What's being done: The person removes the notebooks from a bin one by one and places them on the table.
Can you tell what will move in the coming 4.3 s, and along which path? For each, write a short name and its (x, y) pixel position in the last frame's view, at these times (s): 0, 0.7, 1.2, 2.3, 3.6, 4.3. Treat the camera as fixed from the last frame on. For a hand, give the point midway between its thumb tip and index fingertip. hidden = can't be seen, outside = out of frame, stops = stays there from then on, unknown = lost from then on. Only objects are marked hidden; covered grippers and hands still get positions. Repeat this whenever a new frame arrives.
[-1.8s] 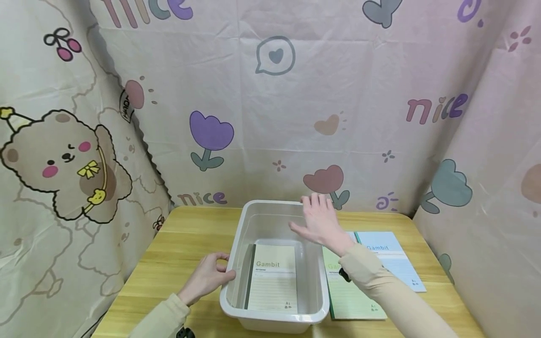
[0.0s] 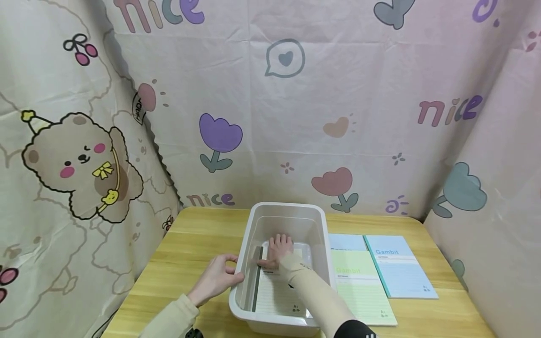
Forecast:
cream notebook with dark spine: (277, 284) (276, 284) (277, 281) (286, 256) (362, 230) (414, 285)
right hand: (259, 257) (259, 259) (258, 259) (261, 229) (332, 199) (385, 254)

